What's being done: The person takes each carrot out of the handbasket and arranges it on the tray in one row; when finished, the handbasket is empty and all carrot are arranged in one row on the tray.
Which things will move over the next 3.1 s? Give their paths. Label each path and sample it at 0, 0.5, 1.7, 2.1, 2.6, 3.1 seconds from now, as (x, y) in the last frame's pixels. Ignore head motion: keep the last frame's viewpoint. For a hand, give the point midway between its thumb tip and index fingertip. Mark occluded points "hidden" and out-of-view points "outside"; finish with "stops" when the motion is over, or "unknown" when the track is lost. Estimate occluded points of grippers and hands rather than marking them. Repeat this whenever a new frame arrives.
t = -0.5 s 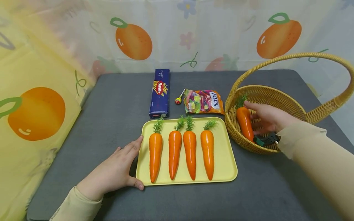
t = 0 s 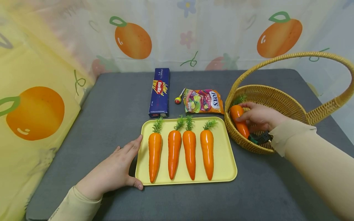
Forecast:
orange toy carrot with green leaves: (240, 120) (247, 115) (219, 148) (217, 152) stops
right hand: (233, 113) (242, 104) (217, 132) (216, 138) stops

